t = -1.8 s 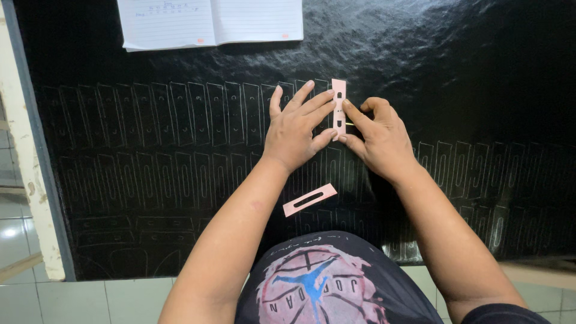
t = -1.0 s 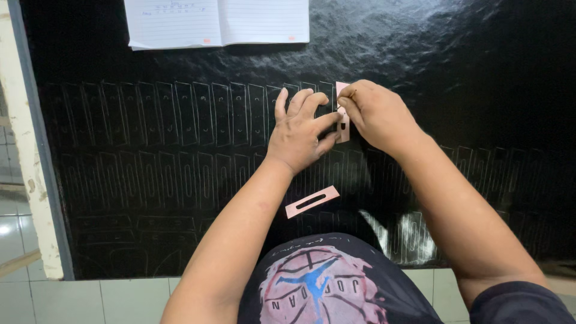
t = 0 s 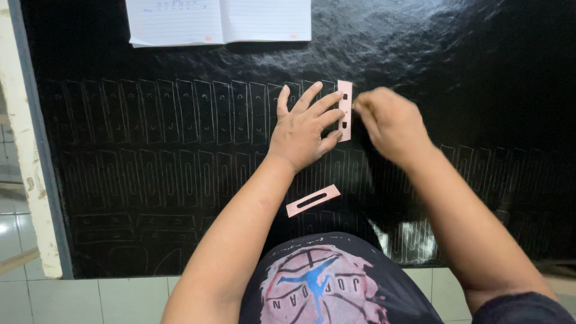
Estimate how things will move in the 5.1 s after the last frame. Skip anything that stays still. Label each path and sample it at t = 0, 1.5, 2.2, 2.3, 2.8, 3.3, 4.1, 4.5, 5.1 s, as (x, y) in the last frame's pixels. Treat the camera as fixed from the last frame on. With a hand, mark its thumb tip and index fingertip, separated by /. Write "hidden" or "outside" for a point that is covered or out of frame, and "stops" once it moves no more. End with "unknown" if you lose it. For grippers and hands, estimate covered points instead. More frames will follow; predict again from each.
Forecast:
pink template with two small holes: (345, 111) (345, 110) (345, 111) (346, 110) (362, 110) (363, 114) (363, 114) (363, 114) (352, 112)
thin brass scribing tool: (357, 105) (363, 112) (373, 115) (382, 121) (392, 132) (387, 131) (394, 129) (394, 130) hidden
left hand: (340, 134)/(340, 117) (342, 139)/(340, 93) (339, 138)/(344, 107) (340, 140)/(347, 103) (370, 154)/(380, 129) (297, 211)/(299, 186) (300, 213)/(301, 187) (299, 214)/(301, 190) (344, 138)/(349, 102)
right hand: (358, 107)/(360, 103) (360, 110)/(358, 107) (375, 113)/(370, 111) (386, 120)/(378, 116) (387, 131)/(389, 117) (387, 133)/(390, 121) (395, 131)/(398, 118) (380, 139)/(395, 115) (355, 145)/(366, 109)

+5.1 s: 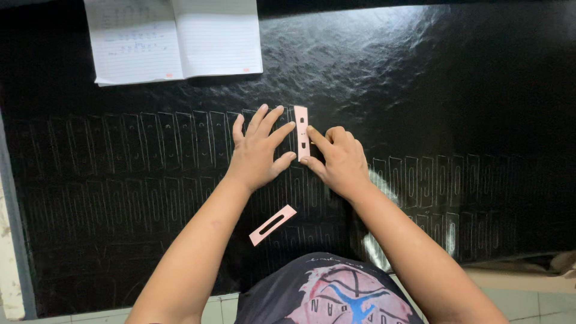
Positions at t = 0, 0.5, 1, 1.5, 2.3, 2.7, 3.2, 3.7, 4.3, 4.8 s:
pink template with two small holes: (302, 133) (298, 132) (299, 132) (299, 131) (299, 131) (298, 131) (299, 131) (317, 132) stops
thin brass scribing tool: hidden hidden (314, 142) (318, 140) (307, 131) (304, 117) (338, 125) hidden hidden hidden
left hand: (292, 156)/(292, 124) (291, 152)/(295, 126) (296, 158)/(296, 129) (296, 159)/(295, 133) (295, 158)/(293, 136) (294, 158)/(292, 137) (291, 155)/(295, 131) (310, 151)/(313, 126) stops
right hand: (303, 162)/(308, 129) (303, 159)/(305, 129) (312, 153)/(308, 128) (319, 134)/(316, 133) (308, 134)/(308, 131) (305, 119)/(306, 115) (343, 124)/(336, 121) (318, 163)/(324, 133) (325, 156)/(322, 126) (323, 153)/(322, 122)

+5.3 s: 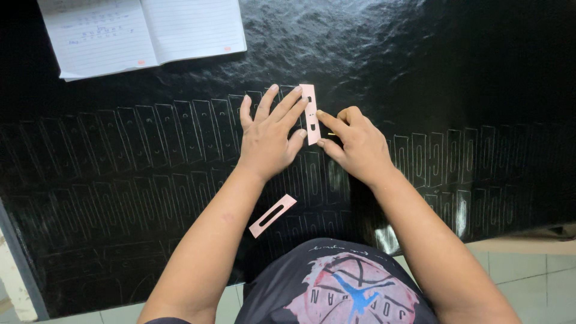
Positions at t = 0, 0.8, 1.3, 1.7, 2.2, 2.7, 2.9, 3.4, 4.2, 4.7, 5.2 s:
thin brass scribing tool: (332, 135) (329, 134) (328, 136) (322, 121) (314, 101) (301, 83) (303, 83) (311, 82) (322, 144) (314, 147) (319, 136)
left hand: (304, 133)/(305, 101) (305, 140)/(305, 103) (306, 139)/(304, 108) (305, 140)/(308, 118) (304, 140)/(305, 128) (303, 138)/(303, 128) (302, 138)/(302, 128) (302, 139)/(302, 128) (299, 136)/(301, 127) (290, 136)/(302, 127) (303, 142)/(298, 112)
right hand: (320, 144)/(320, 113) (316, 145)/(319, 111) (318, 144)/(316, 113) (325, 136)/(321, 114) (310, 106)/(312, 100) (297, 85)/(299, 80) (299, 86)/(301, 80) (306, 84)/(308, 80) (324, 148)/(327, 142) (312, 151)/(314, 146) (321, 133)/(322, 132)

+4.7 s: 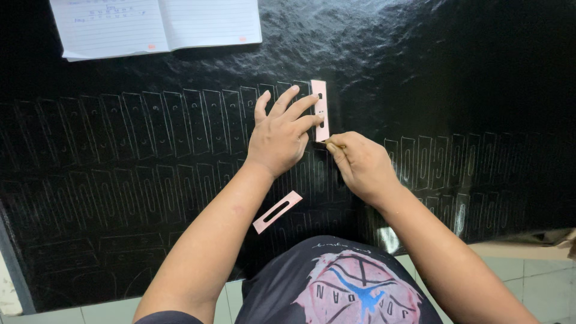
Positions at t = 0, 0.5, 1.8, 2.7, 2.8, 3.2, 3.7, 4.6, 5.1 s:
pink template with two small holes: (320, 111) (320, 110) (321, 109) (321, 108) (321, 108) (324, 108) (344, 106) stops
thin brass scribing tool: (331, 143) (337, 132) (345, 93) (345, 122) (342, 125) (344, 127) (366, 120) (360, 130) (358, 130)
left hand: (304, 131)/(318, 123) (318, 138)/(315, 107) (317, 137)/(315, 114) (317, 135)/(313, 116) (318, 135)/(314, 117) (317, 142)/(317, 116) (338, 140)/(339, 93) (338, 133)/(340, 106) (341, 135)/(340, 102)
right hand: (329, 147)/(331, 142) (339, 129)/(340, 129) (331, 93)/(327, 89) (332, 125)/(329, 122) (331, 127)/(329, 123) (335, 128)/(333, 123) (374, 126)/(362, 114) (354, 137)/(353, 112) (352, 135)/(352, 111)

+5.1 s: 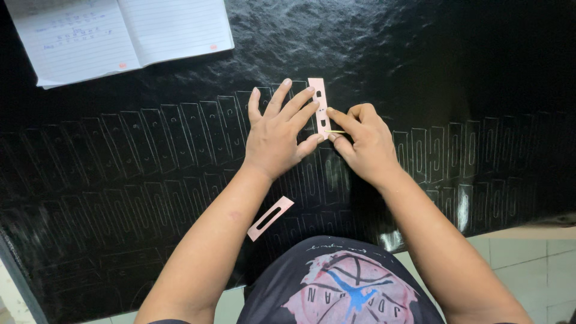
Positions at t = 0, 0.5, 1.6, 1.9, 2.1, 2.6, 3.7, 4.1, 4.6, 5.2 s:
thin brass scribing tool: (338, 132) (330, 90) (328, 84) (344, 137) (343, 140) (324, 133) (332, 96) (334, 94) (343, 110) (338, 112)
left hand: (322, 138)/(316, 105) (317, 140)/(317, 117) (314, 140)/(313, 119) (314, 139)/(313, 119) (314, 135)/(314, 119) (313, 141)/(312, 119) (317, 140)/(313, 106) (317, 140)/(313, 106) (316, 140)/(309, 115) (315, 140)/(310, 115)
right hand: (333, 138)/(330, 113) (321, 98)/(319, 91) (324, 88)/(324, 82) (336, 140)/(335, 134) (334, 143)/(333, 136) (319, 138)/(319, 132) (324, 94)/(321, 90) (326, 93)/(324, 90) (333, 110)/(329, 106) (330, 112)/(326, 111)

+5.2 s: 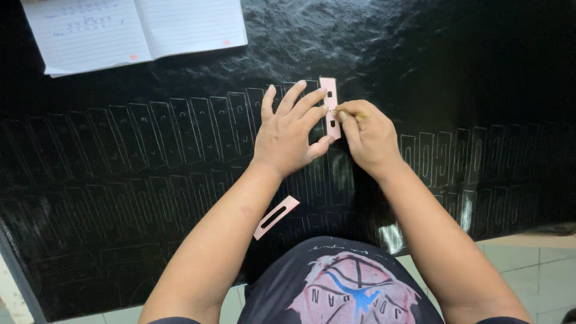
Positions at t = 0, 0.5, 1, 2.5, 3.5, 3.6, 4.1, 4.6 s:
pink template with two small holes: (331, 108) (331, 109) (331, 109) (332, 114) (332, 114) (332, 114) (332, 114) (350, 111)
thin brass scribing tool: (352, 113) (357, 129) (355, 134) (435, 283) (493, 292) (487, 284) (454, 210) (393, 135)
left hand: (327, 141)/(323, 115) (330, 139)/(323, 116) (331, 140)/(323, 117) (289, 256)/(269, 242) (307, 311)/(289, 297) (303, 303)/(286, 289) (323, 191)/(318, 168) (360, 146)/(359, 99)
right hand: (344, 114)/(339, 112) (345, 128)/(342, 125) (347, 132)/(343, 128) (433, 277)/(430, 263) (480, 286)/(491, 268) (477, 279)/(486, 261) (451, 216)/(450, 204) (383, 145)/(381, 116)

